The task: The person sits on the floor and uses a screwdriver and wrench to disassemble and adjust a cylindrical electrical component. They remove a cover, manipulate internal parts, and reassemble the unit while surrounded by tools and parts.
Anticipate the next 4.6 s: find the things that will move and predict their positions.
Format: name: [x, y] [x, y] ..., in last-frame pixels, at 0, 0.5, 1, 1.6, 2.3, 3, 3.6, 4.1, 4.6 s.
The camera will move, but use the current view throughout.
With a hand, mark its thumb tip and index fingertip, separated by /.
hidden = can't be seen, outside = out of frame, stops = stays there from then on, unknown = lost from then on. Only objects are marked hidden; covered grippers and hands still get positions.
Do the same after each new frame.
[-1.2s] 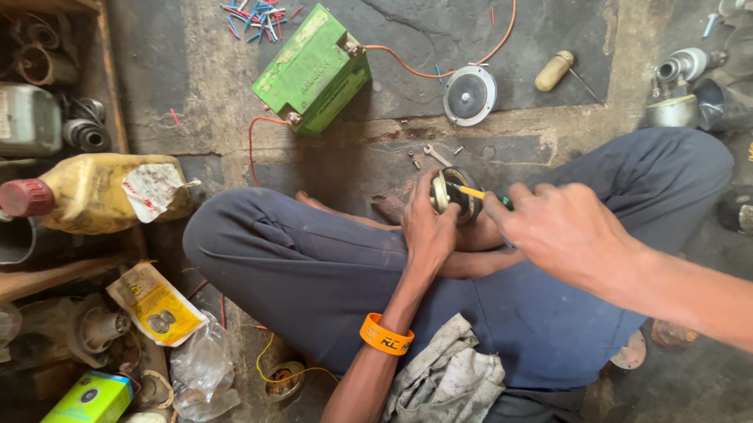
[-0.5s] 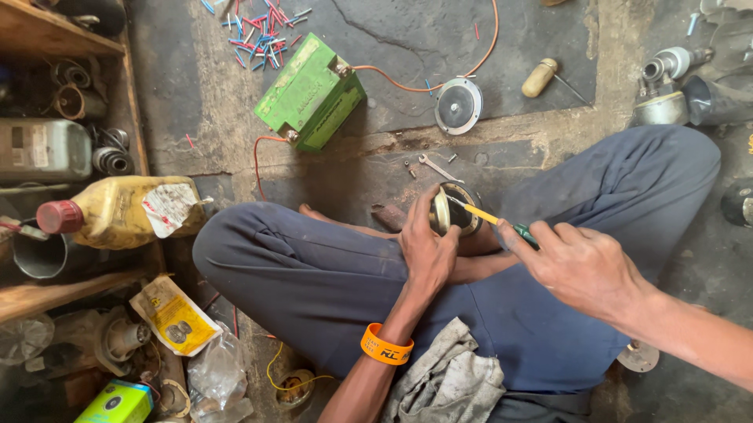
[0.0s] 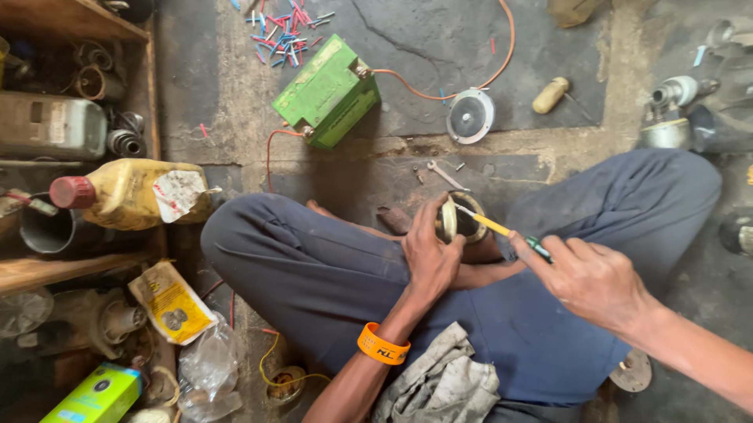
black and metal cylindrical horn body: [461, 219] [443, 208] [448, 184] [453, 187] [449, 191] [398, 194] [148, 127] [61, 123] hidden
green-handled screwdriver with yellow shaft: [501, 230] [494, 221] [499, 145] [467, 152] [458, 151] [477, 154] [497, 155] [511, 162] [527, 130]
left hand: [458, 236]/[444, 194] [445, 214]/[429, 183] [431, 183]/[432, 158] [437, 182]/[434, 163] [445, 189]/[435, 169] [398, 189]/[384, 164] [167, 110]/[104, 119] [141, 114]/[54, 67] [265, 84]/[251, 74]
right hand: [558, 263]/[512, 228] [534, 259]/[517, 225] [481, 180]/[477, 148] [461, 215]/[455, 153] [460, 220]/[450, 159] [473, 176]/[462, 146] [499, 161]/[484, 153] [509, 162]/[498, 158] [522, 141]/[516, 130]

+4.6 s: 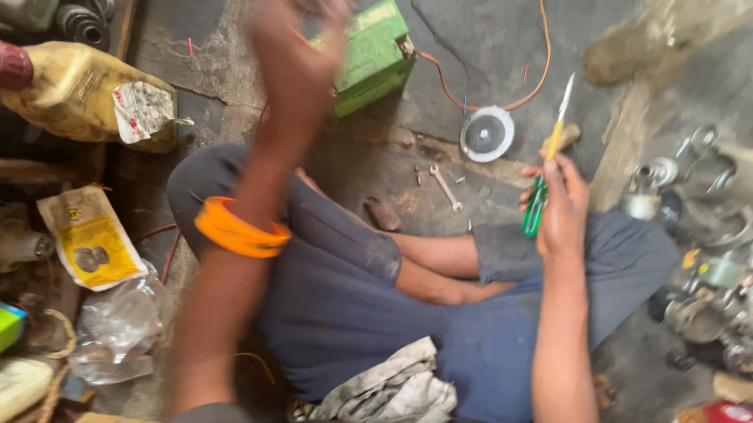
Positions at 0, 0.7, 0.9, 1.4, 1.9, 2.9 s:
green-handled screwdriver with yellow shaft: [551, 153] [527, 148] stops
left hand: outside [422, 137]/[415, 123] [434, 147]/[425, 129] [454, 159]/[447, 140] [455, 123]/[435, 113] [443, 211]/[439, 187]
right hand: [547, 163]/[541, 150] [519, 162]/[532, 142] [516, 137]/[518, 128] [511, 134]/[504, 129] [509, 142]/[495, 137] [705, 373]/[716, 352]

